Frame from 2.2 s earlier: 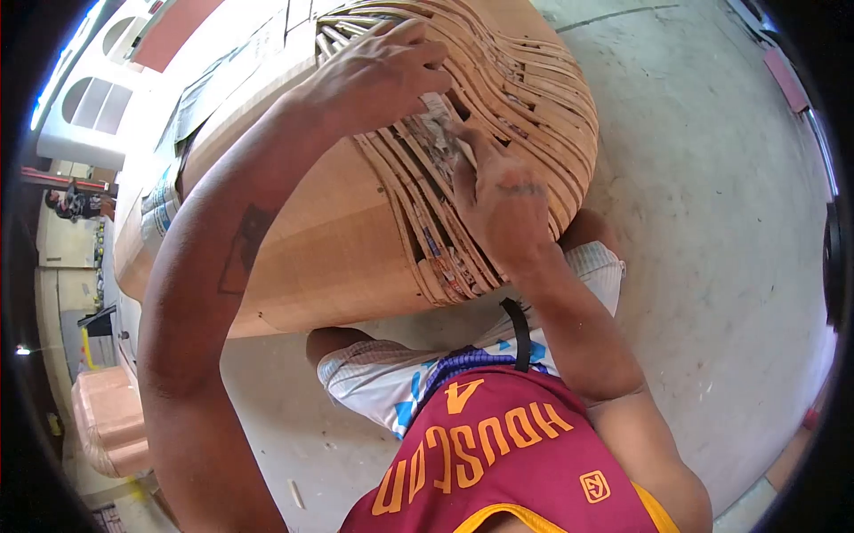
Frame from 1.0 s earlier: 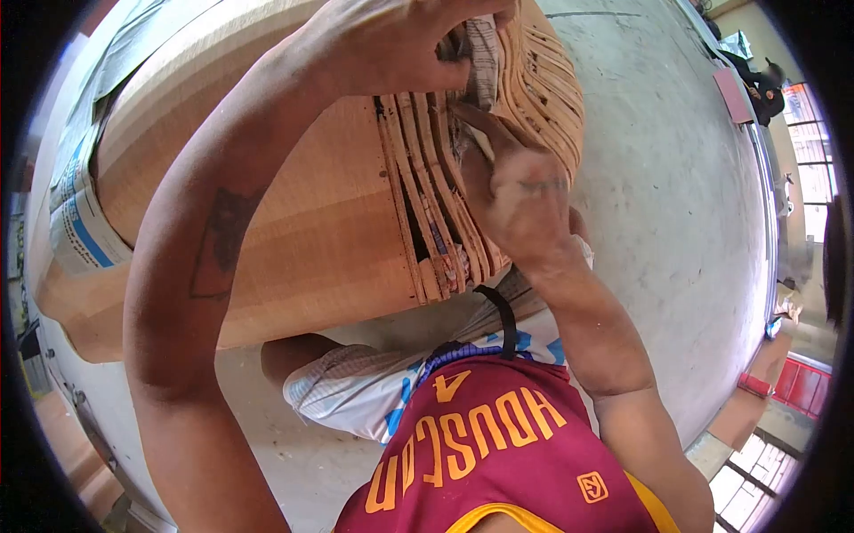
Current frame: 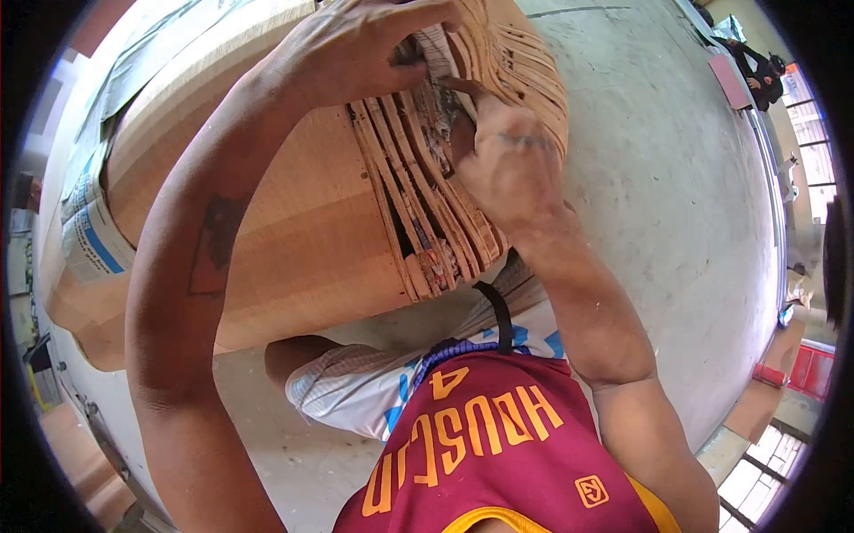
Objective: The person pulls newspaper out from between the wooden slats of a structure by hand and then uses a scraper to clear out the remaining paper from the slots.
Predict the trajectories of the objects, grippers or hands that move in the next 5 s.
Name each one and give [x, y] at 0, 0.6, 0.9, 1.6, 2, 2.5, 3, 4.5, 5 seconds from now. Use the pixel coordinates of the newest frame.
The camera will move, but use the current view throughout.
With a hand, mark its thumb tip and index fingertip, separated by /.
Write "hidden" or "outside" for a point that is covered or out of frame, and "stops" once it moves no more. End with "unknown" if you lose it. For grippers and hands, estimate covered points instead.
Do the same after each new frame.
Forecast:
metal scraper blade: [458, 107] [456, 97] [456, 95] [431, 91] [454, 80] [449, 80] [473, 92] [478, 124] [487, 136]
crumpled newspaper strip: [436, 60] [431, 37] [432, 45] [415, 38] [418, 40] [407, 57] [425, 74] [414, 51] [414, 51]
left hand: [419, 70]/[458, 16] [409, 22]/outside [445, 21]/outside outside [415, 0]/outside [426, 7]/outside [415, 24]/outside [299, 33]/outside [283, 37]/[273, 2]
right hand: [468, 126]/[464, 94] [459, 113]/[454, 76] [470, 105]/[462, 70] [438, 97]/[434, 65] [442, 82]/[444, 51] [440, 86]/[443, 56] [485, 85]/[475, 61] [493, 128]/[479, 110] [503, 145]/[492, 122]

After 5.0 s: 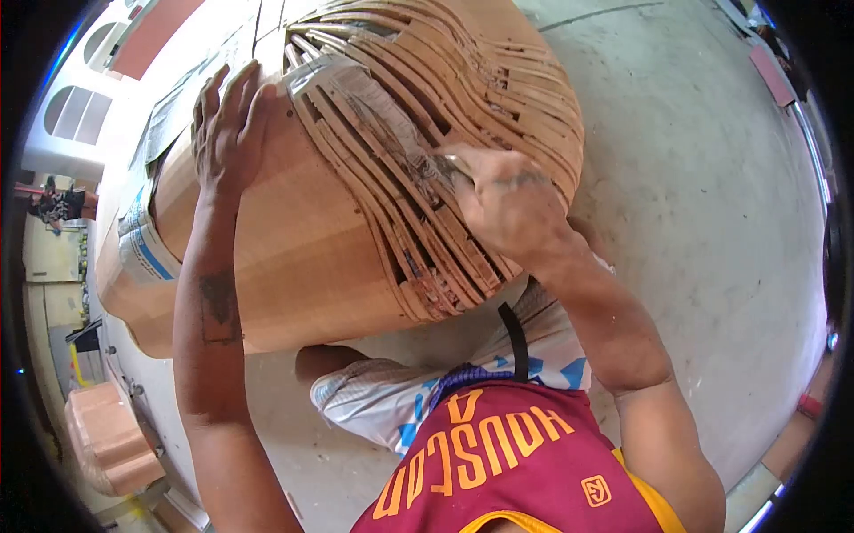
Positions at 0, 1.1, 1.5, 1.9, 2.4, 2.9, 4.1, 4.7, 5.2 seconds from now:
metal scraper blade: [447, 171] [436, 183] [434, 190] [511, 224] [518, 211] [439, 183] [417, 173] [427, 184] [452, 186]
left hand: [269, 99]/[257, 68] [260, 99]/[256, 70] [267, 101]/[247, 69] [414, 175]/[443, 131] [430, 162]/[441, 127] [276, 121]/[251, 70] [214, 118]/[192, 104] [216, 120]/[201, 98] [214, 123]/[204, 100]
right hand: [463, 178]/[454, 155] [444, 189]/[434, 166] [442, 198]/[434, 171] [517, 227]/[507, 197] [521, 216]/[509, 185] [459, 193]/[448, 167] [427, 184]/[412, 150] [436, 179]/[428, 150] [450, 191]/[444, 162]

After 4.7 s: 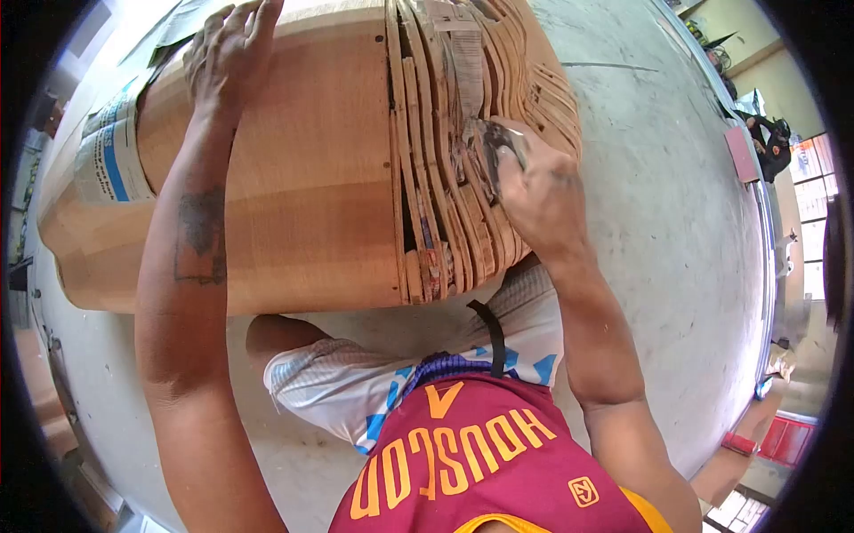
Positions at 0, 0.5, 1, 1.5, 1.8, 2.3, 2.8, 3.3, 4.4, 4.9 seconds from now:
metal scraper blade: [496, 152] [522, 159] [526, 151] [497, 153] [530, 162] [504, 158] [548, 176] [535, 169] [543, 150] [514, 143]
left hand: [265, 24]/outside [262, 25]/outside [246, 31]/outside [265, 24]/[249, 0] [264, 15]/[246, 0] [258, 25]/outside [251, 26]/outside [273, 20]/[255, 2] [267, 12]/[246, 2] [270, 13]/[248, 3]
right hand: [511, 149]/[504, 123] [524, 162]/[518, 138] [517, 151]/[511, 129] [514, 159]/[507, 133] [526, 161]/[516, 139] [510, 164]/[505, 146] [553, 176]/[540, 147] [545, 174]/[535, 142] [536, 149]/[526, 119] [521, 142]/[516, 114]

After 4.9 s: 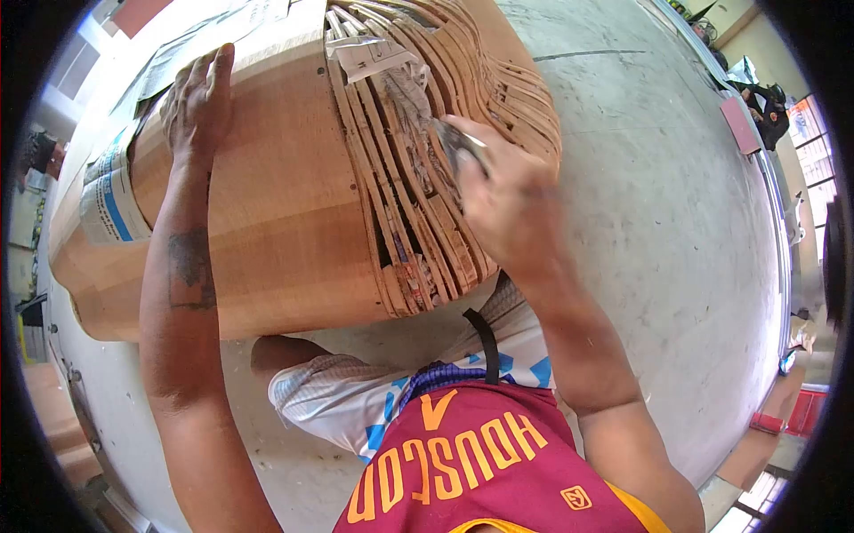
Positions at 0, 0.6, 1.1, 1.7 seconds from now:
metal scraper blade: [459, 149] [452, 135] [458, 200] [497, 161]
crumpled newspaper strip: [394, 77] [394, 77] [394, 77] [431, 112]
left hand: [227, 61]/[210, 52] [224, 59]/[212, 52] [371, 80]/[362, 1] [408, 96]/[423, 77]
right hand: [464, 147]/[458, 119] [462, 143]/[453, 113] [467, 206]/[455, 178] [499, 169]/[491, 140]

